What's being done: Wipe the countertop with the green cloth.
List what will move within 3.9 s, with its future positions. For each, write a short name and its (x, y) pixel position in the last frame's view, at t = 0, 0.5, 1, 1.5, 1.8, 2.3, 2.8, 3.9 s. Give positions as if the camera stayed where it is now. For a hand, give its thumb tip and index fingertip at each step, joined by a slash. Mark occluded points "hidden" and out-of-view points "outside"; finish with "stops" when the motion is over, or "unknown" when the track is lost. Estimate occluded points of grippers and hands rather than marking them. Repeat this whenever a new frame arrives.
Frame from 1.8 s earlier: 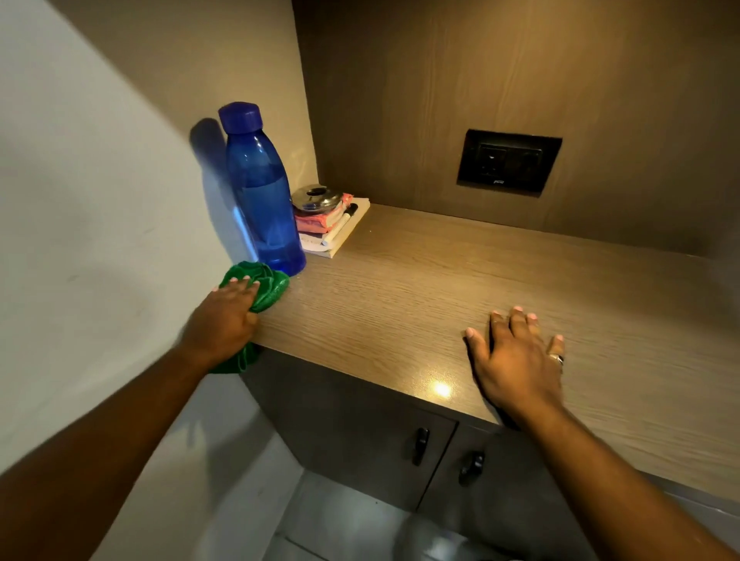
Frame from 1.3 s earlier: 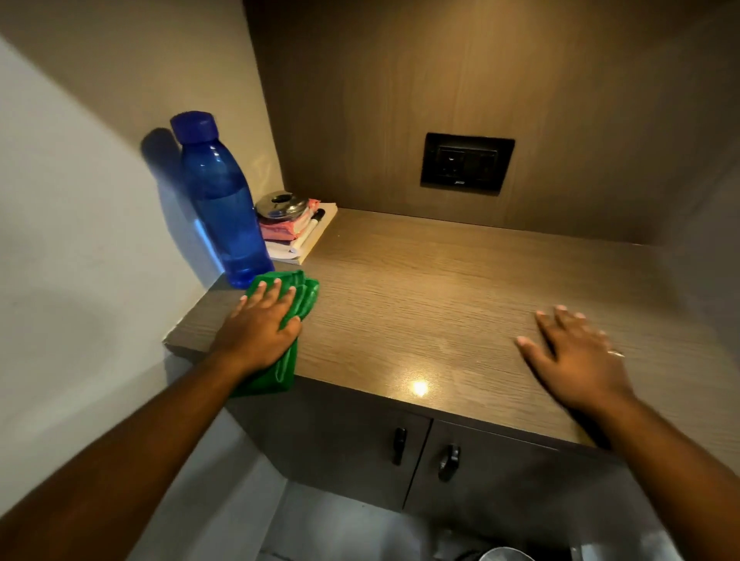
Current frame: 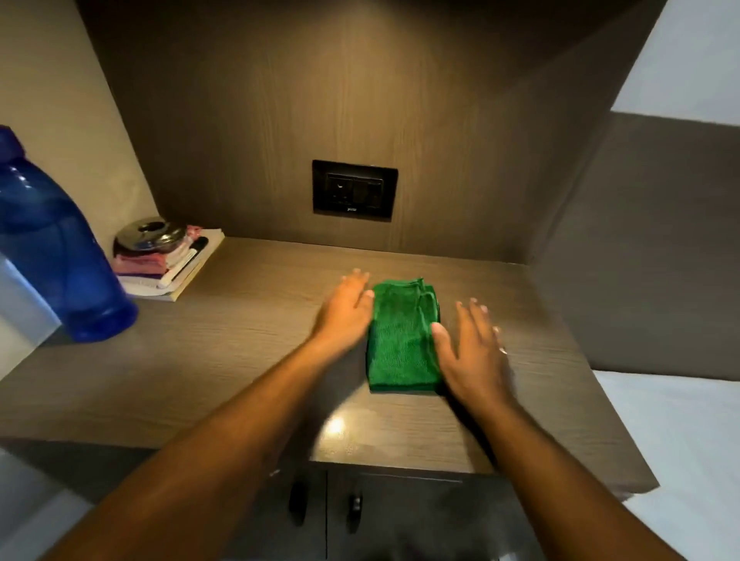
green cloth: (404, 335) (420, 298) (497, 309) (585, 393) (580, 450) outside outside outside
left hand: (370, 293)/(366, 274) (323, 314)/(314, 290) (328, 313)/(318, 288) (328, 316)/(316, 292) (360, 343)/(354, 336) (634, 505)/(612, 487) outside outside/(611, 528)
right hand: (437, 323)/(461, 298) (417, 293)/(419, 269) (486, 304)/(520, 303) (551, 378)/(585, 362) (545, 410)/(570, 389) (656, 497)/(659, 490) outside outside

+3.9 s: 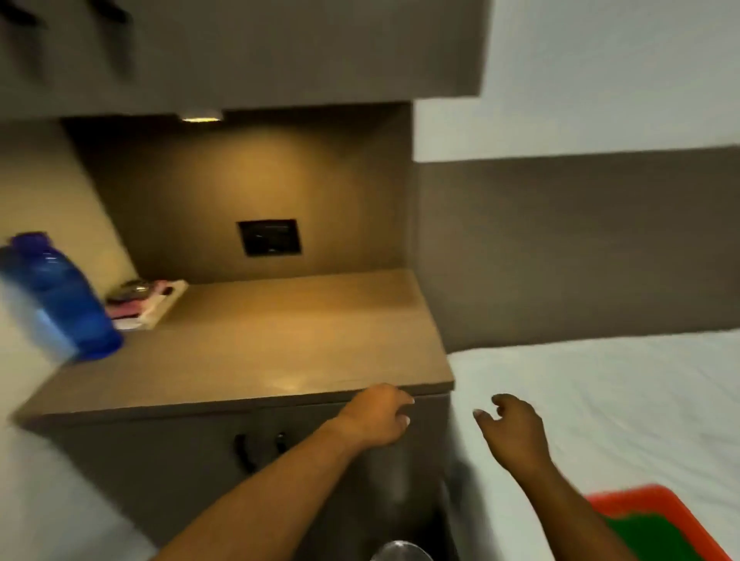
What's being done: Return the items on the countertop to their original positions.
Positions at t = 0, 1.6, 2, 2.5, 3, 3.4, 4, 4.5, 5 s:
blue water bottle: (67, 298) (94, 278) (274, 252) (382, 244) (375, 251) (381, 255) stops
round metal ashtray: (129, 290) (129, 290) (129, 290) (129, 290) (129, 290) (129, 290) (136, 286) (169, 288) (199, 308)
left hand: (406, 418)/(409, 400) (124, 303)/(107, 303) (265, 292)/(261, 277) (357, 281)/(366, 260) (314, 296)/(315, 274) (149, 285)/(147, 280) (99, 289)/(108, 292) (142, 287)/(142, 289) (171, 307)/(175, 307)
right hand: (476, 410)/(492, 400) (52, 277)/(89, 242) (232, 238)/(276, 217) (350, 225)/(387, 209) (337, 228)/(383, 210) (174, 255)/(204, 249) (128, 269)/(147, 277) (167, 284)/(169, 291) (207, 304)/(215, 310)

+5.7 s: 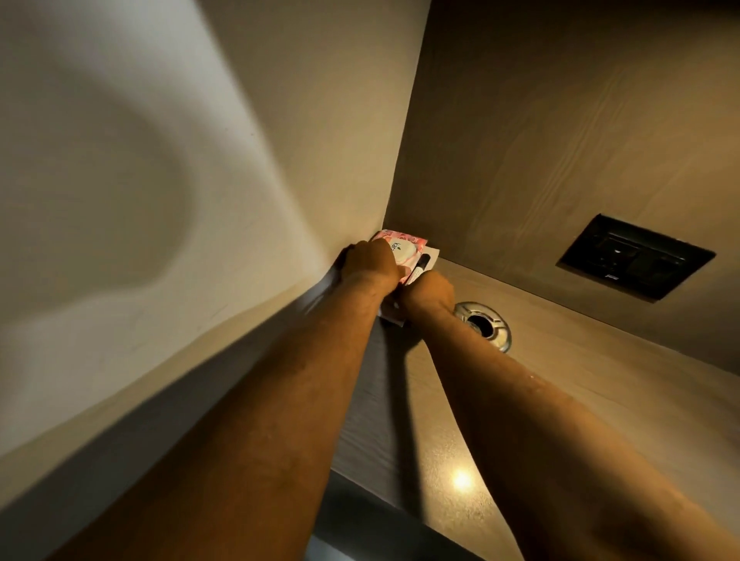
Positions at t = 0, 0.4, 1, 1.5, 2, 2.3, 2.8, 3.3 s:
pink wet wipes pack: (400, 250) (425, 257) (629, 388) (620, 382) stops
white marker with black cap: (417, 270) (533, 308) outside outside outside outside outside outside
white paperback book: (405, 283) (405, 283) (405, 283) (405, 283) (399, 276) (396, 269) (514, 310) (556, 472)
left hand: (409, 267)/(381, 251) (413, 276)/(398, 237) (610, 390)/(618, 365) (609, 366)/(597, 303) (378, 303)/(370, 287) (363, 309)/(364, 285) (479, 387)/(468, 325) (533, 548)/(511, 465)
right hand: (397, 290)/(404, 292) (517, 329)/(526, 347) outside outside (389, 316)/(396, 321) (391, 303)/(386, 307) (523, 381)/(510, 382) (571, 541)/(575, 522)

